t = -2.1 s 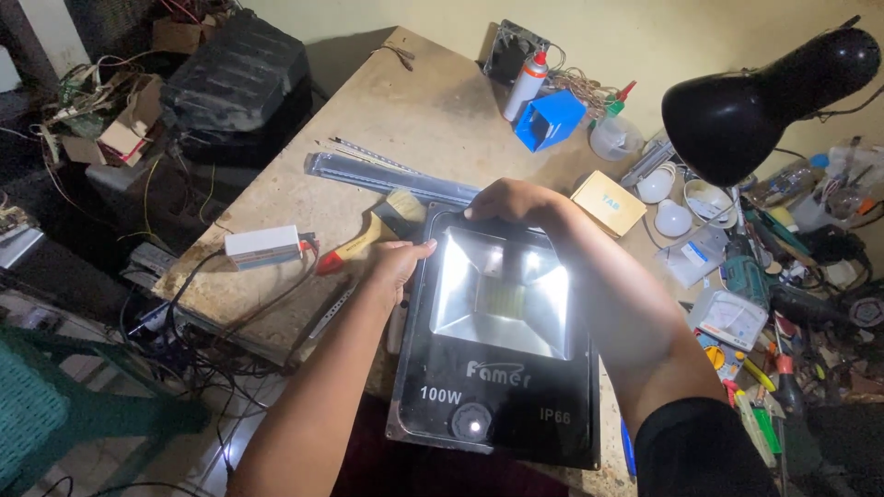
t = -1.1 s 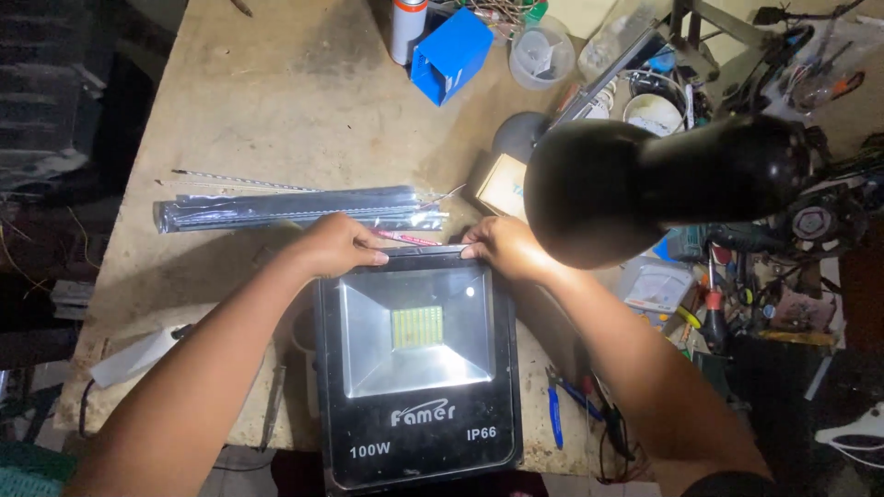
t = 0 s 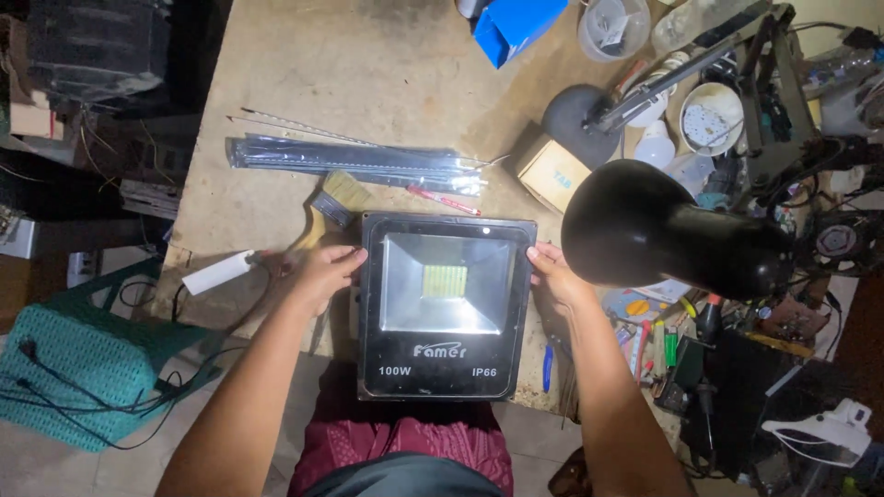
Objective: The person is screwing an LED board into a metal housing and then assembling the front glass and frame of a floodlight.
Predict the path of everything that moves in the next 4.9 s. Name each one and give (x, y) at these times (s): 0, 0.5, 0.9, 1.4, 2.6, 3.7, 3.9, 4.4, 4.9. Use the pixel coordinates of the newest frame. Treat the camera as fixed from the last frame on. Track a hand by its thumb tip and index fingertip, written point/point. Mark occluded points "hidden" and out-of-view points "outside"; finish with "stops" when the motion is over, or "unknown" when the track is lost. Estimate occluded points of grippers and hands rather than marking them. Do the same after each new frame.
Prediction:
long screwdriver with red and black handle: (714, 302) (714, 302) (714, 302) (714, 302) (714, 302) (716, 282) (714, 291) (770, 366) outside
left hand: (365, 250)/(356, 249) (364, 250)/(362, 254) (367, 251)/(366, 250) (366, 302)/(361, 293) (366, 288)/(336, 276) (507, 366)/(498, 331) (536, 353)/(536, 334) (580, 242)/(582, 233) (597, 242)/(599, 239)
right hand: (528, 250)/(527, 245) (526, 248)/(548, 236) (391, 216)/(390, 209) (377, 219)/(379, 210) (588, 352)/(583, 346) (718, 301)/(718, 286) (704, 304)/(722, 292) (768, 380)/(773, 363) outside

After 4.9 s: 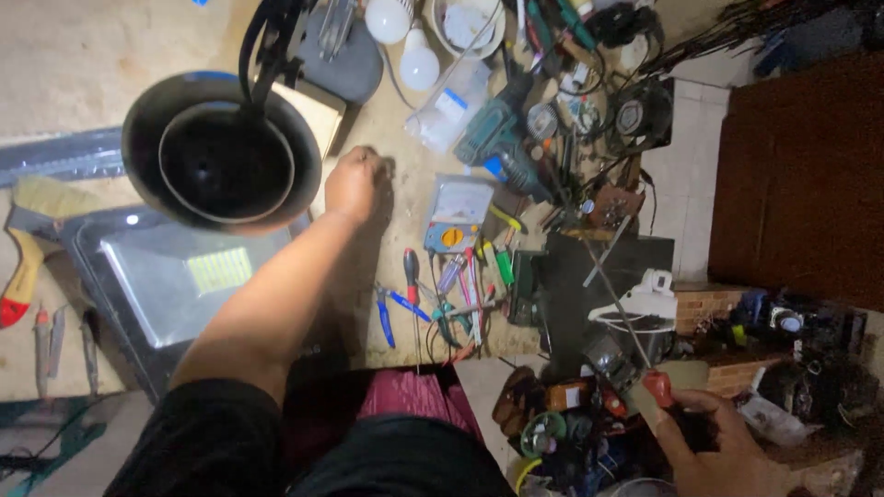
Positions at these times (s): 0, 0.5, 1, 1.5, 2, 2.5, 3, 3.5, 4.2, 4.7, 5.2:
long screwdriver with red and black handle: (652, 376) (455, 400) (469, 492) outside outside outside outside outside outside outside outside
left hand: (386, 180)/(388, 176) (219, 314)/(216, 308) (240, 308)/(262, 294) (245, 307)/(263, 306) (336, 356)/(344, 364) (347, 364)/(357, 370) (334, 367)/(339, 370) (336, 361)/(347, 365) (366, 460)/(367, 457) (364, 430)/(398, 411) (366, 418)/(385, 401)
right hand: (657, 411)/(674, 391) (467, 450)/(476, 423) outside outside outside outside outside outside outside outside/(349, 484) outside/(341, 487)

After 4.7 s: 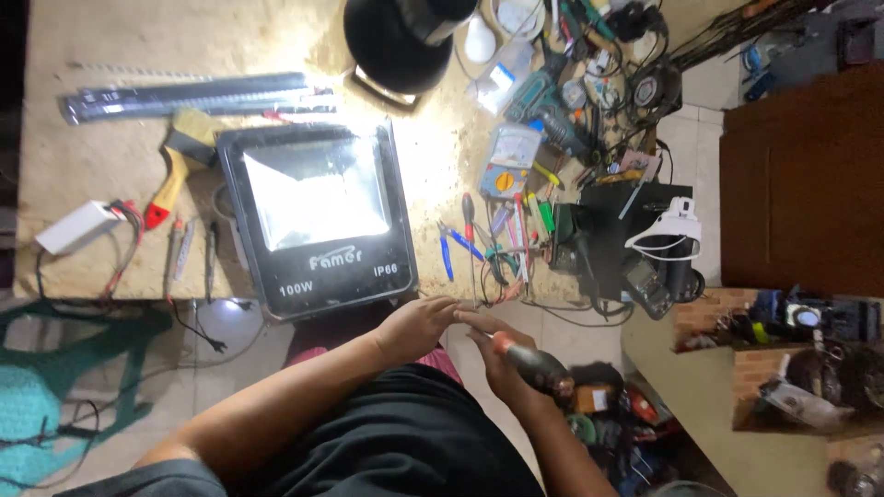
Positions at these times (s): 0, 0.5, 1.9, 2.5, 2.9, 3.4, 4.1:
long screwdriver with red and black handle: (500, 342) (496, 331) (469, 331) (461, 326) (466, 322) (477, 313) (550, 201)
left hand: (441, 327)/(472, 308) (443, 317)/(459, 304) (424, 308)/(464, 295) (239, 122)/(241, 123) (232, 138)/(230, 138) stops
right hand: (470, 331)/(456, 316) (480, 323)/(453, 310) (484, 354)/(507, 310) (464, 345)/(513, 355) (463, 335)/(519, 359) (475, 329)/(537, 353) (548, 214)/(623, 232)

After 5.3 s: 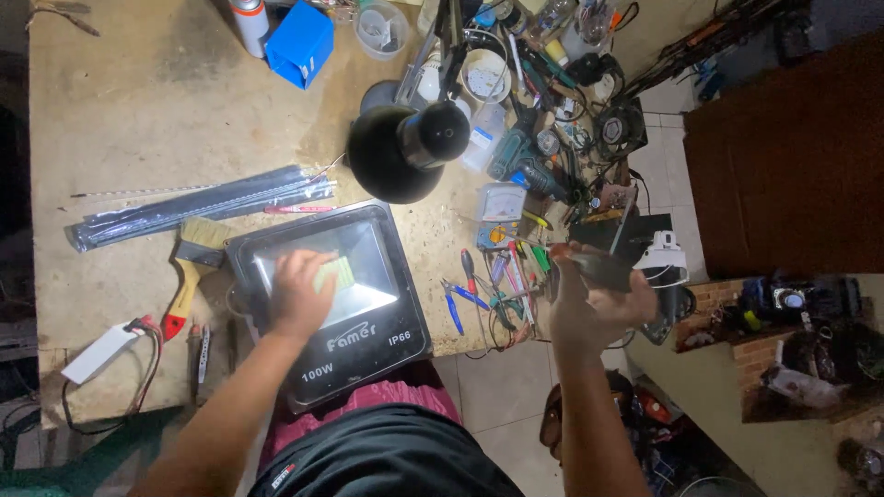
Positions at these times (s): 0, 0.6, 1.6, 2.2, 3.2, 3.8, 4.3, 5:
long screwdriver with red and black handle: (558, 255) (538, 360) (181, 250) (160, 198) (437, 367) (448, 356) (465, 361) (454, 372)
left hand: (332, 274)/(333, 258) (403, 276)/(411, 263) (242, 258)/(234, 253) (217, 251)/(237, 248) (269, 402)/(270, 401) (280, 408)/(280, 405) (284, 411)/(283, 408) (288, 448)/(288, 446)
right hand: (566, 264)/(652, 266) (559, 382)/(653, 442) (141, 282)/(120, 215) (99, 226)/(74, 146) (450, 363)/(498, 341) (467, 344)/(503, 322) (486, 346)/(522, 327) (468, 337)/(491, 320)

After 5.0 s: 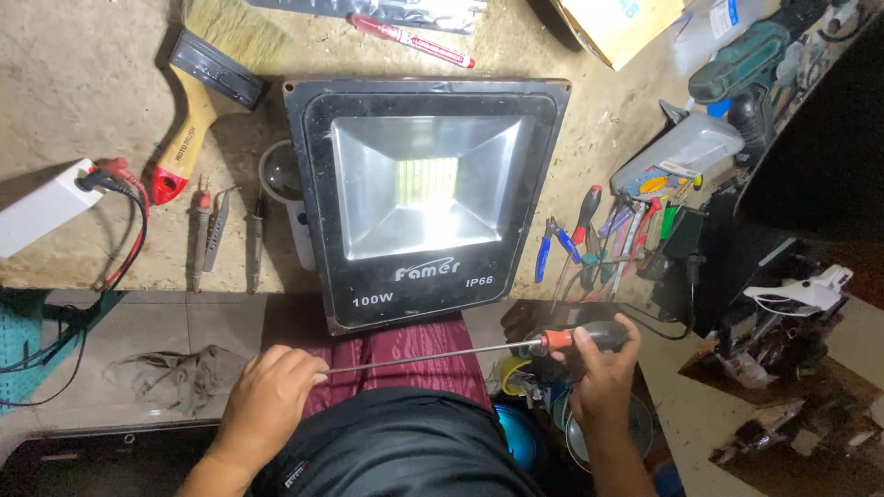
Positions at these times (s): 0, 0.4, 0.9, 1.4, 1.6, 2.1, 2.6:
long screwdriver with red and black handle: (532, 342) (534, 343) (609, 408) (570, 397) (584, 374) (558, 239) (570, 221)
left hand: (322, 377)/(322, 374) (316, 373)/(318, 371) (479, 314)/(477, 330) (555, 175)/(555, 170) (542, 264)/(583, 253) (428, 378)/(409, 352) (394, 365)/(385, 373)
right hand: (583, 331)/(614, 315) (583, 331)/(613, 315) (663, 433)/(640, 424) (599, 431)/(581, 415) (598, 407)/(591, 396) (560, 274)/(570, 269) (491, 337)/(498, 317)

